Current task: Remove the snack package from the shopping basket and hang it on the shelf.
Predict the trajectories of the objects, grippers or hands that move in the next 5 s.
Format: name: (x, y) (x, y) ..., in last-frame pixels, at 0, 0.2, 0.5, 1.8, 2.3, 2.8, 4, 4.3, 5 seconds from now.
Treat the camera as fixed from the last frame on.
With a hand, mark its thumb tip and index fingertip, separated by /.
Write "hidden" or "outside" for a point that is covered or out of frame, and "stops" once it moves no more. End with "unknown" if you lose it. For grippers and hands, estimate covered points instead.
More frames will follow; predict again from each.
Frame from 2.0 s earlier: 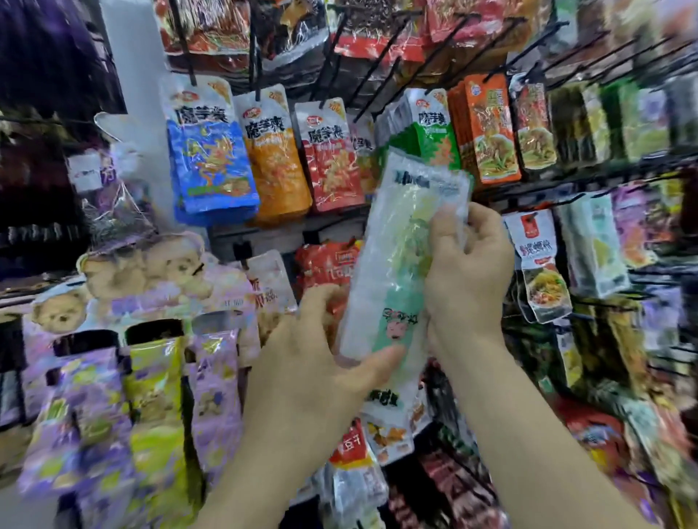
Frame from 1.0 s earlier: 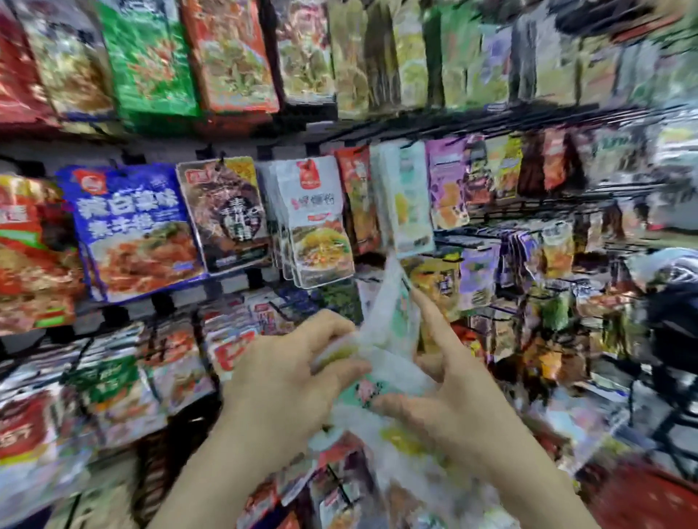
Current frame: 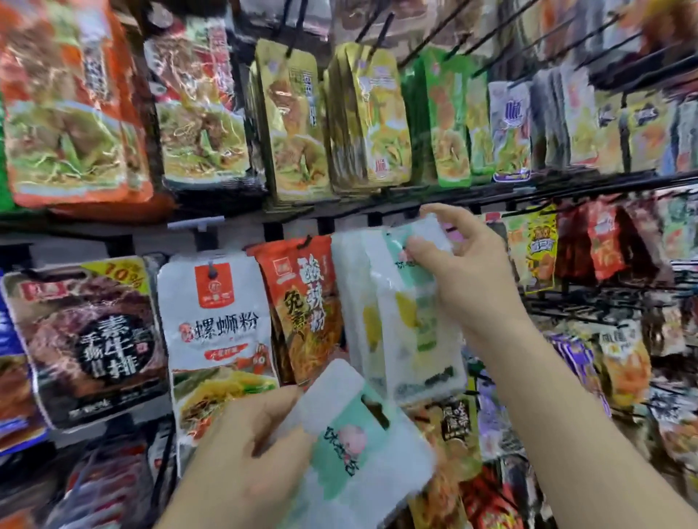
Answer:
white translucent snack packet with green label: (420, 311) (403, 294) (434, 331) hidden hidden hidden hidden hidden hidden
white translucent snack packet with green label: (333, 485) (353, 417) (364, 348) (399, 320) (398, 311) (391, 299) hidden hidden hidden
left hand: (343, 411)/(323, 433) (365, 333)/(342, 362) (348, 278)/(350, 311) (374, 263)/(375, 215) (387, 322)/(366, 249) (391, 364)/(384, 271) outside outside outside
right hand: (406, 235)/(415, 207) (389, 235)/(398, 206) (384, 253)/(383, 240) (406, 241)/(392, 229) (406, 294)/(407, 232) (406, 349)/(428, 253) outside unknown

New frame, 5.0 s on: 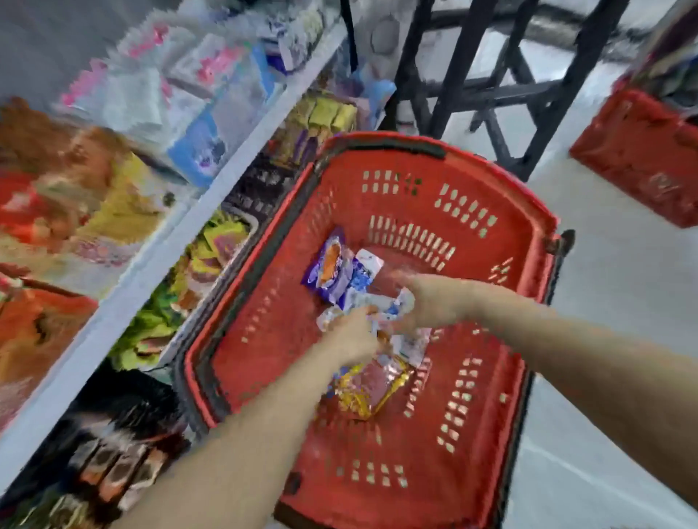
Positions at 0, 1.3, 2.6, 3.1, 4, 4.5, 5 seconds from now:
red and yellow spicy strip packet: (373, 384) (394, 299) (389, 241) (365, 244) (190, 209) hidden hidden
dark blue spicy cabbage snack bag: (329, 267) (329, 267) (315, 241) (311, 219) (303, 177) outside outside
small blue and white konjac snack packet: hidden hidden (357, 328) (332, 324) (144, 356) hidden hidden
left hand: (392, 346)/(379, 316) (357, 274)/(349, 295) (376, 283)/(372, 251) (343, 273)/(331, 250) (122, 274)/(97, 231) unknown
right hand: (387, 326)/(388, 287) (388, 272)/(398, 259) (373, 317)/(374, 318) (426, 302)/(414, 163) (153, 48)/(165, 76) unknown

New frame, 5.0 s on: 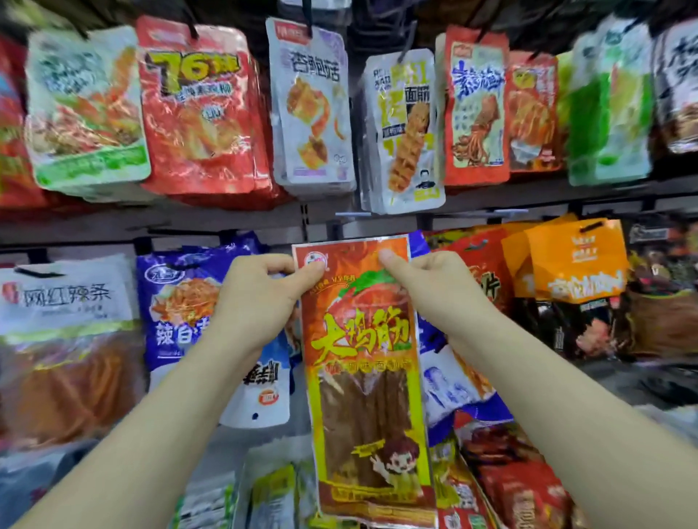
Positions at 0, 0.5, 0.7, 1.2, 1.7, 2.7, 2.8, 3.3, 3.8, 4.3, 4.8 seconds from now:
red and yellow spicy strip packet: (365, 376) (363, 375) (363, 375) (365, 370) (368, 370) (350, 350) (351, 348) stops
dark blue spicy cabbage snack bag: (449, 360) (441, 345) (441, 344) (437, 334) (443, 331) (454, 348) (453, 352) (432, 383) (270, 400) (193, 363) (206, 355)
small blue and white konjac snack packet: (262, 376) (262, 364) (261, 361) (268, 347) (283, 325) (275, 366) (277, 365) (287, 444) (116, 460) (36, 431) (79, 394)
left hand: (323, 258)/(308, 285) (321, 248)/(309, 281) (320, 251)/(303, 286) (353, 237)/(345, 241) (348, 241)/(346, 241) (332, 242)/(327, 243) (330, 244)/(325, 239) (374, 305)/(364, 302) (203, 335)/(202, 322) (156, 262)/(151, 239) (168, 265)/(153, 262)
right hand: (381, 249)/(418, 293) (384, 239)/(393, 270) (382, 245)/(393, 269) (383, 247)/(409, 264) (383, 245)/(399, 268) (457, 301)/(477, 226) (461, 306)/(499, 224) (456, 338)/(445, 314) (279, 312)/(292, 342) (212, 280)/(222, 308) (213, 285)/(239, 311)

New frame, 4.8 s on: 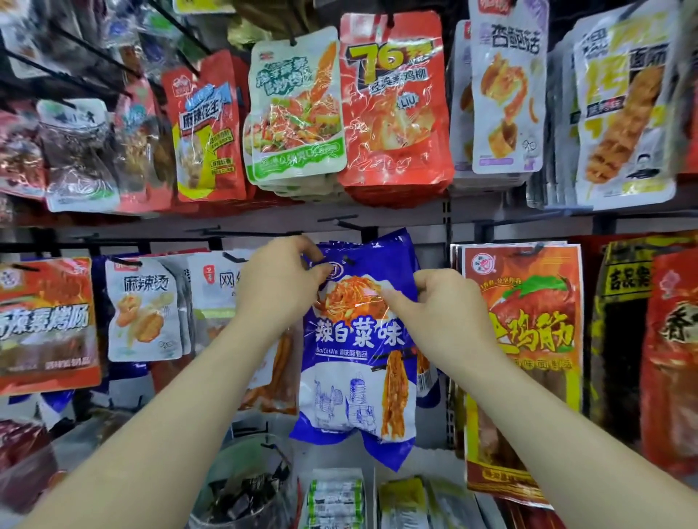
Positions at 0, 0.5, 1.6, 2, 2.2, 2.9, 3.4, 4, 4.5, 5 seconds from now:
dark blue spicy cabbage snack bag: (358, 349) (375, 350) (350, 356) stops
small blue and white konjac snack packet: (262, 369) (286, 377) hidden hidden hidden outside outside outside outside outside
left hand: (334, 258)/(321, 254) (320, 256)/(317, 277) unknown
right hand: (381, 281)/(402, 310) (389, 279)/(437, 282) unknown

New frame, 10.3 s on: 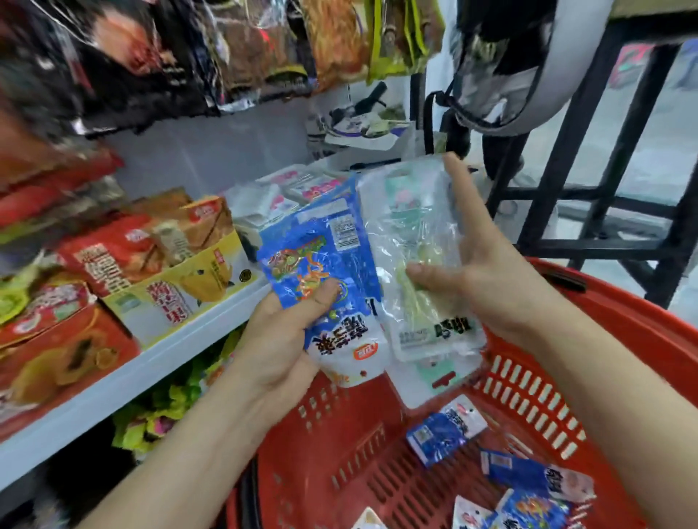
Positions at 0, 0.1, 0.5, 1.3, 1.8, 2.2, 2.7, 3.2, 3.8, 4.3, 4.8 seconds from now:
white translucent snack packet with green label: (420, 260) (410, 258) (446, 217) (502, 207) (475, 205) (335, 222) (330, 163) hidden hidden hidden hidden
white translucent snack packet with green label: (431, 373) (416, 373) (350, 280) (421, 255) (337, 287) (315, 271) (316, 275) hidden hidden hidden hidden
bunch of small blue konjac snack packets: (322, 289) (315, 291) (269, 272) (317, 249) (266, 328) (268, 320) (193, 266) hidden hidden hidden hidden
left hand: (336, 290)/(341, 270) (332, 283)/(334, 262) (289, 270)/(274, 241) (298, 297)/(335, 263) (308, 259)/(299, 290) (290, 229)/(286, 266) (216, 232)/(177, 153) unknown
right hand: (404, 272)/(441, 157) (392, 271)/(403, 178) (430, 214)/(412, 219) (446, 221)/(439, 235) (462, 189)/(442, 210) (280, 320)/(295, 227) (285, 178)/(323, 245) unknown

